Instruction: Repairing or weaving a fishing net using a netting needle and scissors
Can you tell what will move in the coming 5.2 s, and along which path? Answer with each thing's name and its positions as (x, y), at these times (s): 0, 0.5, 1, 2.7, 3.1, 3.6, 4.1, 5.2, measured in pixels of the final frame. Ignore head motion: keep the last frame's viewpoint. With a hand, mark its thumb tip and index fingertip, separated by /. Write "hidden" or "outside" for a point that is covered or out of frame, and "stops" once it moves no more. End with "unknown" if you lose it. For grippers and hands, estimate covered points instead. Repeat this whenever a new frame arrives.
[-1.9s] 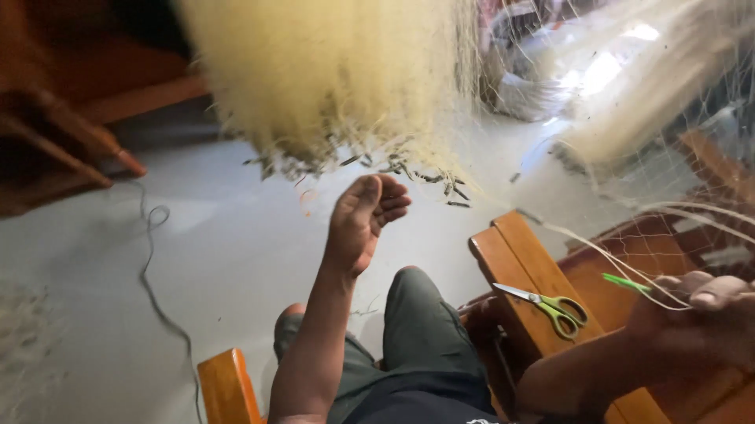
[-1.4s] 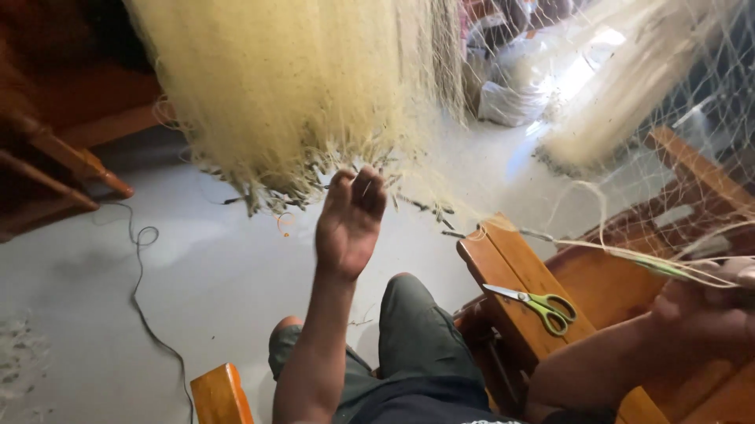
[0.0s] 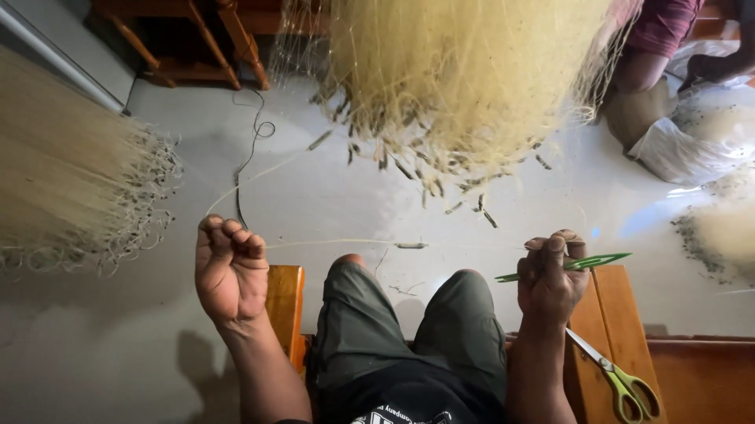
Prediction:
green netting needle: (564, 267) (609, 273) (620, 273) outside (753, 318) (667, 202) (687, 100) outside
yellow fishing net with sinkers: (454, 88) (455, 72) (478, 74) (488, 49) (492, 64) (500, 85) (486, 67) (601, 134)
left hand: (218, 235)/(215, 226) (261, 223)/(251, 214) (276, 223)/(270, 216) (515, 196)/(526, 190) (435, 222)/(446, 218) (378, 226)/(387, 219) (375, 235)/(388, 229) (66, 301)/(94, 303)
right hand: (558, 241)/(559, 238) (606, 239)/(603, 241) (615, 239)/(614, 243) outside (740, 296)/outside (628, 191)/(620, 201) (579, 130)/(705, 56) outside

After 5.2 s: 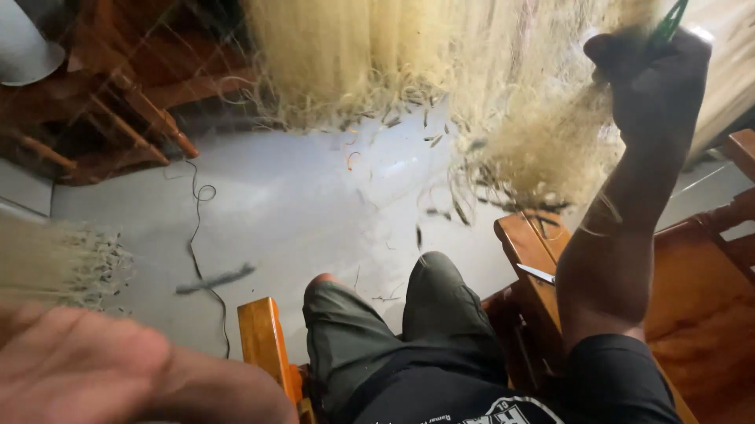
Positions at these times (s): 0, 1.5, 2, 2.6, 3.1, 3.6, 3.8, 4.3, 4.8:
green netting needle: (668, 26) (438, 236) (506, 256) (485, 246) (519, 300) (716, 349) (661, 282) (551, 230) (492, 225)
yellow fishing net with sinkers: (425, 77) (351, 91) (312, 86) (370, 103) (425, 101) (440, 99) (415, 95) (359, 108) (319, 121)
left hand: (15, 377)/(47, 372) (355, 259)/(368, 215) (320, 181)/(329, 172) (340, 257)/(344, 251) (441, 264)/(458, 254) (350, 181)/(348, 164) (328, 225)/(328, 212) (246, 297)/(252, 276) (222, 306)/(199, 280)
right hand: (599, 31)/(593, 51) (430, 225)/(392, 235) (499, 223)/(492, 204) (476, 217)/(465, 211) (481, 287)/(465, 264) (725, 323)/(700, 309) (667, 248)/(650, 238) (542, 197)/(535, 197) (474, 197)/(466, 197)

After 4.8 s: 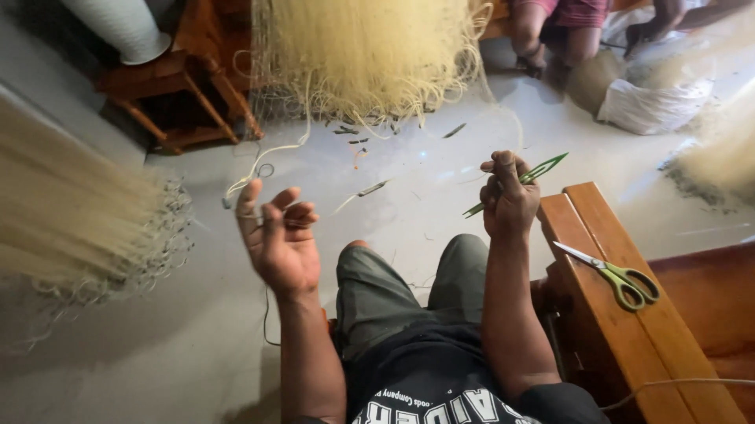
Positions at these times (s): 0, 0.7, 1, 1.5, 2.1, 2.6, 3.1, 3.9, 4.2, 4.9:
green netting needle: (519, 183) (452, 211) (560, 252) (542, 191) (433, 220) (492, 226) (488, 201) (496, 192) (520, 216) (737, 235)
yellow fishing net with sinkers: (366, 61) (417, 70) (437, 66) (441, 64) (410, 66) (370, 65) (395, 70) (446, 69) (447, 60) (417, 58)
left hand: (269, 209)/(254, 185) (348, 195)/(350, 182) (325, 114)/(329, 98) (330, 185)/(337, 173) (366, 206)/(377, 192) (327, 164)/(329, 153) (326, 204)/(321, 198) (390, 206)/(384, 212) (473, 208)/(463, 210) (415, 124)/(417, 115)
right hand: (503, 153)/(496, 155) (471, 188)/(428, 155) (548, 222)/(503, 209) (543, 156)/(526, 152) (450, 192)/(397, 202) (488, 205)/(465, 197) (471, 173)/(474, 181) (489, 171)/(483, 188) (488, 202)/(472, 184) outside

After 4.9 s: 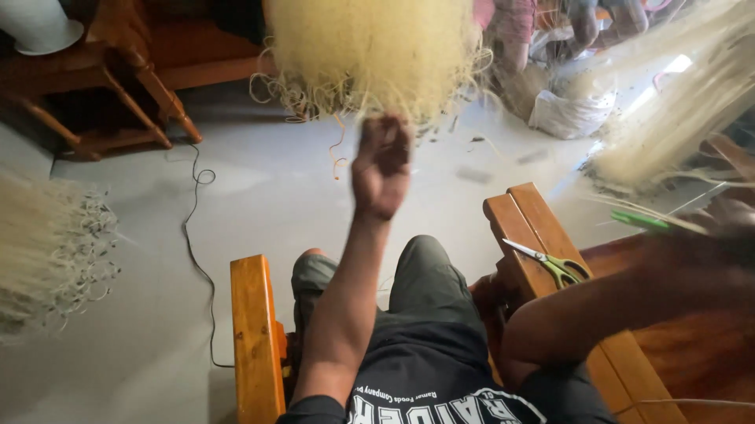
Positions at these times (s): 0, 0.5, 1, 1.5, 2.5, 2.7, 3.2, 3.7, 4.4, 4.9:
green netting needle: (655, 224) (530, 182) (494, 185) (393, 224) (515, 236) (545, 228) (519, 189) (443, 176) (436, 211) (627, 211)
yellow fishing net with sinkers: (375, 61) (354, 69) (361, 61) (393, 55) outside outside (345, 34) (352, 36) (367, 15) outside
left hand: (375, 127)/(376, 119) (241, 221)/(235, 209) (208, 232)/(203, 213) (311, 215)/(313, 202) (333, 101)/(373, 78) (358, 98)/(375, 114) (266, 136)/(281, 126) (218, 198)/(233, 178) (373, 181)/(399, 183) (388, 96)/(394, 89)
right hand: (727, 213)/(711, 209) (532, 148)/(520, 142) (490, 152)/(479, 149) (407, 194)/(357, 208) (470, 223)/(454, 210) (535, 207)/(512, 191) (524, 162)/(514, 159) (444, 150)/(435, 152) (424, 204)/(400, 188) (649, 199)/(660, 187)

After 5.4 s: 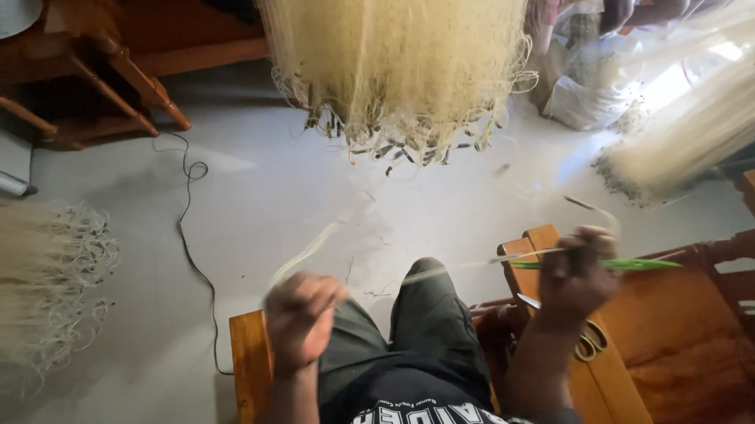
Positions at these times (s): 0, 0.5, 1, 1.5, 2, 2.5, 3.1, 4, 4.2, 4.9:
green netting needle: (596, 265) (571, 258) (523, 236) (507, 234) (544, 247) (509, 238) (475, 236) (510, 303) (570, 348) (523, 243)
yellow fishing net with sinkers: (399, 77) (390, 91) (381, 108) (379, 110) (387, 99) (398, 108) (388, 120) (362, 128) (368, 122) (395, 102)
left hand: (321, 297)/(314, 302) (319, 269)/(312, 261) (295, 271)/(286, 264) (329, 277)/(316, 270) (294, 258)/(283, 251) (248, 259)/(238, 251) (201, 267)/(193, 259) (447, 302)/(441, 293) (409, 256)/(428, 237) (199, 256)/(218, 235)
right hand: (577, 242)/(573, 235) (580, 233)/(559, 227) (529, 212)/(515, 208) (512, 210)/(496, 205) (548, 223)/(531, 217) (504, 213)/(489, 209) (467, 214)/(451, 213) (472, 301)/(450, 280) (530, 329)/(503, 339) (526, 217)/(504, 217)

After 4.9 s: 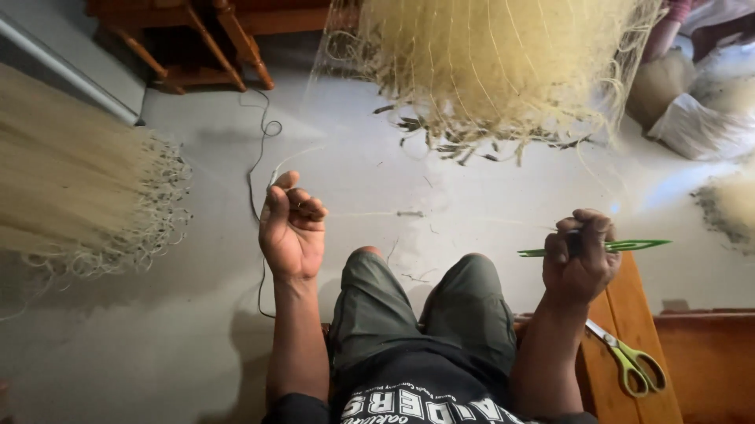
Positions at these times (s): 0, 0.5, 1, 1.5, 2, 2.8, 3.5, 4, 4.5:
green netting needle: (596, 247) (600, 252) (599, 256) (616, 252) (617, 251) (626, 330) (695, 327) (552, 284) (544, 270)
yellow fishing net with sinkers: (490, 73) (499, 75) (484, 82) (462, 78) (470, 81) (501, 72) (492, 84) (476, 75) (444, 71)
left hand: (275, 192)/(294, 177) (285, 184)/(293, 181) (262, 201)/(256, 193) (276, 215)/(274, 207) (288, 221)/(286, 220) (536, 266)/(548, 252) (289, 319)/(293, 332) (188, 376)/(188, 353) (200, 221)/(192, 217)
right hand: (606, 220)/(580, 216) (605, 225)/(581, 223) (605, 227)/(583, 226) (629, 223)/(607, 222) (625, 221)/(613, 224) (565, 301)/(559, 297) (673, 287)/(679, 288) (545, 270)/(522, 279) (538, 248)/(520, 250)

